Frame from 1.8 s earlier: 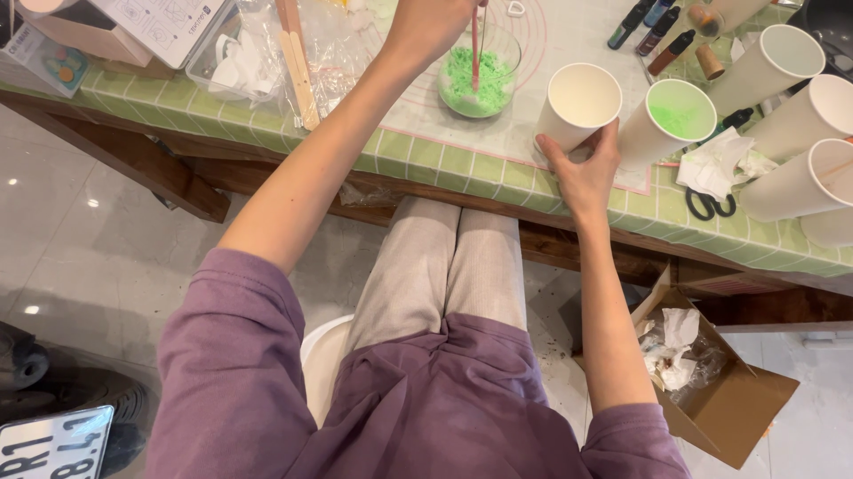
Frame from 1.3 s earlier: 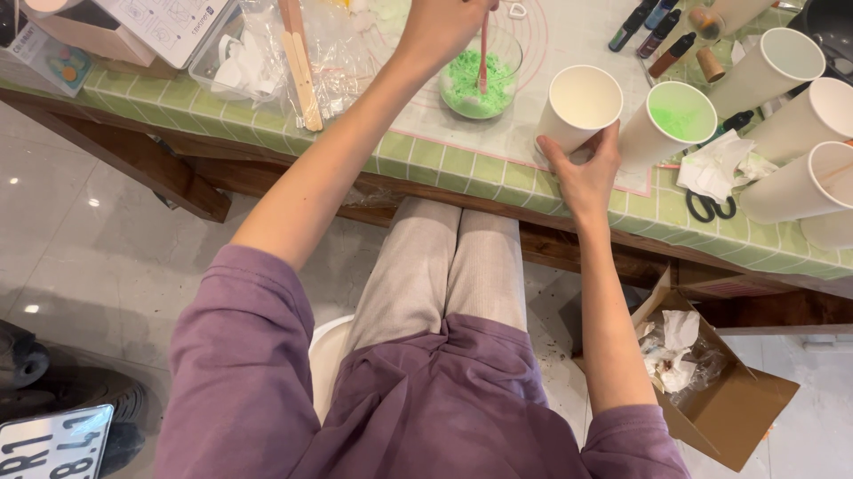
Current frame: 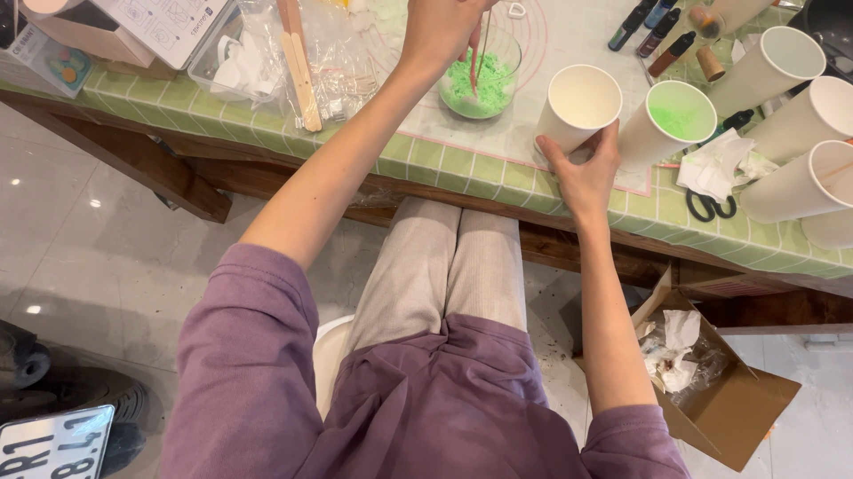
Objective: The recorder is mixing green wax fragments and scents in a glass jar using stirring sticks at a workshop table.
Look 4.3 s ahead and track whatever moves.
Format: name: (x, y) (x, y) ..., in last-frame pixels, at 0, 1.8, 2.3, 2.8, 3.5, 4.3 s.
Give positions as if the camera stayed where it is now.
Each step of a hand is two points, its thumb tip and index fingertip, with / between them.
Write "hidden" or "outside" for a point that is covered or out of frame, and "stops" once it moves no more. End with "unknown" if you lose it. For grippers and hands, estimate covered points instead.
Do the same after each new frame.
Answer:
left hand: outside/(482, 23) outside/(463, 6) outside/(466, 4) outside/(459, 5) outside/(488, 3) outside/(495, 16)

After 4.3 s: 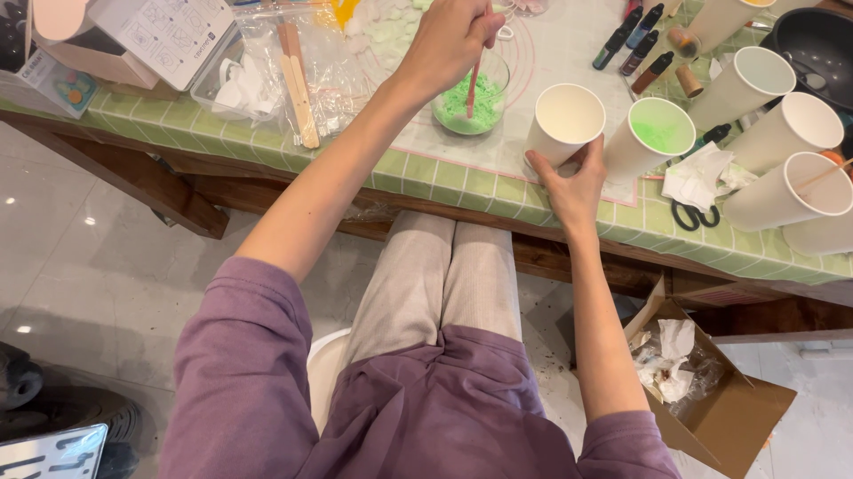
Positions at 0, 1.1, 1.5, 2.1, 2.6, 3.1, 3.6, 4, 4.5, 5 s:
pink plastic stirring tool: (475, 73) (473, 74) (472, 72) (470, 68) (544, 48) (553, 111) (576, 124) (566, 107) stops
paper cup with white wax: (566, 124) (565, 124) (565, 125) (566, 124) (565, 134) (573, 125) (569, 108) (572, 107) (576, 92) (576, 92)
left hand: (500, 16)/(485, 36) (500, 15)/(485, 33) (496, 12)/(481, 33) (490, 6)/(478, 27) outside/(520, 18) (541, 124)/(553, 120) (556, 161)/(565, 147) (552, 133)/(563, 118) (560, 125)/(568, 115) (551, 117)/(558, 110)
right hand: (528, 155)/(572, 124) (528, 156)/(571, 124) (528, 156)/(571, 124) (528, 155)/(571, 124) (524, 164)/(574, 127) (533, 158)/(578, 130) (531, 157)/(573, 134) (539, 164)/(586, 130) (555, 163)/(597, 136) (701, 197)/(731, 178)

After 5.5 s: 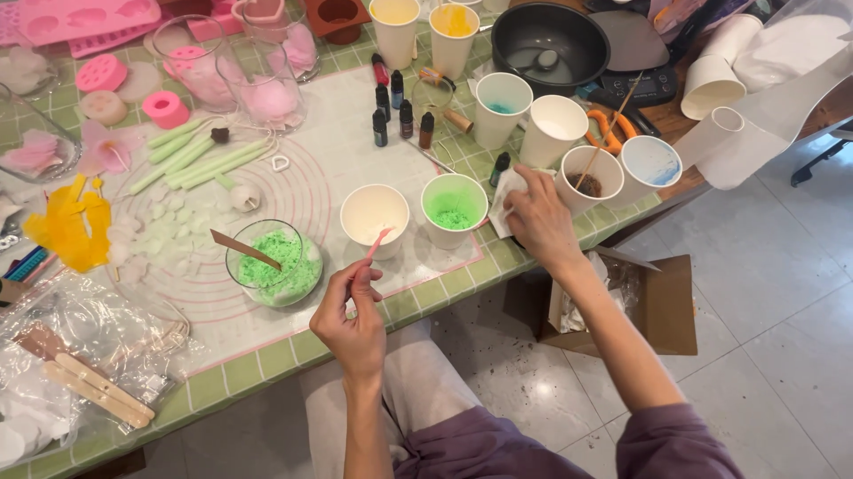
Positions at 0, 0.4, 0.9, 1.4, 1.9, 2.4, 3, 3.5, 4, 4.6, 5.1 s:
pink plastic stirring tool: (372, 250) (371, 248) (366, 246) (353, 239) (403, 242) (502, 279) (508, 260) (507, 279) (351, 248) (354, 237) (358, 232)
pink plastic stirring tool: hidden hidden (496, 219) (496, 219) (496, 219) (496, 219) (496, 219) (496, 219) (496, 219) (491, 207) (487, 197)
crumpled white tissue: (504, 206) (504, 206) (504, 206) (512, 231) (505, 237) (517, 246) (530, 247) (531, 256) (491, 246) (503, 241) (503, 241)
left hand: (364, 267)/(367, 259) (362, 268)/(366, 260) (357, 273)/(360, 263) (349, 267)/(347, 251) (368, 277)/(374, 273) (490, 301)/(491, 300) (473, 299)/(481, 293) (478, 322)/(490, 305) (346, 295)/(344, 281) (340, 239)/(341, 232) (345, 231)/(345, 225)
right hand: (516, 213)/(510, 197) (519, 214)/(498, 189) (509, 229)/(510, 215) (514, 237)/(517, 226) (526, 238)/(525, 233) (530, 239)/(542, 235) (544, 245)/(555, 238) (542, 245)/(549, 237) (494, 241)/(501, 232) (496, 227)/(495, 220) (496, 206)/(496, 197)

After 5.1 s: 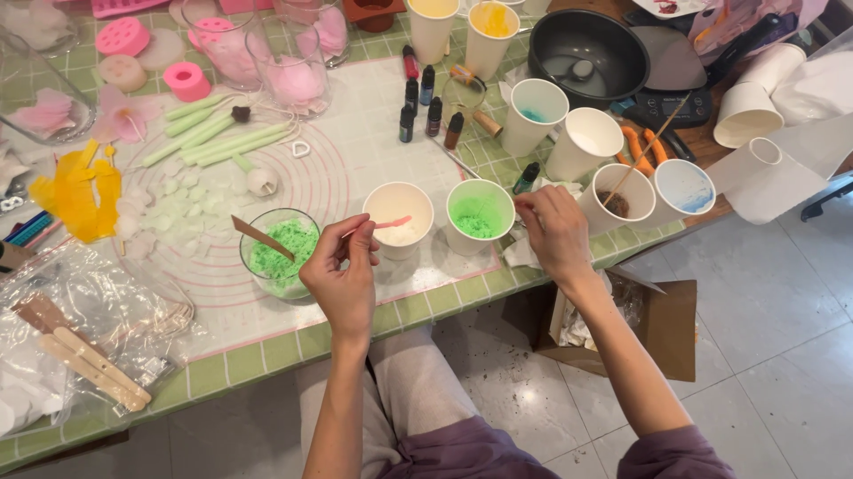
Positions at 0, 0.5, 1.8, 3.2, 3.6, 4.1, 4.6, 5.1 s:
pink plastic stirring tool: (517, 202) (611, 219) (616, 292) (554, 260) (551, 267) (538, 269) stops
paper cup with brown wax and a wooden stick: (618, 197) (618, 197) (618, 197) (568, 256) (556, 271) stops
left hand: (367, 223)/(367, 216) (367, 222)/(366, 216) (590, 289)/(603, 269) (549, 261)/(546, 252) (555, 276)/(548, 267) (550, 268)/(540, 265) stops
right hand: (519, 211)/(521, 202) (626, 233)/(636, 230) (610, 293)/(624, 292) (534, 276)/(606, 232) (529, 282)/(589, 250) (526, 283)/(584, 251) (523, 286)/(583, 254) (523, 287)/(585, 260)

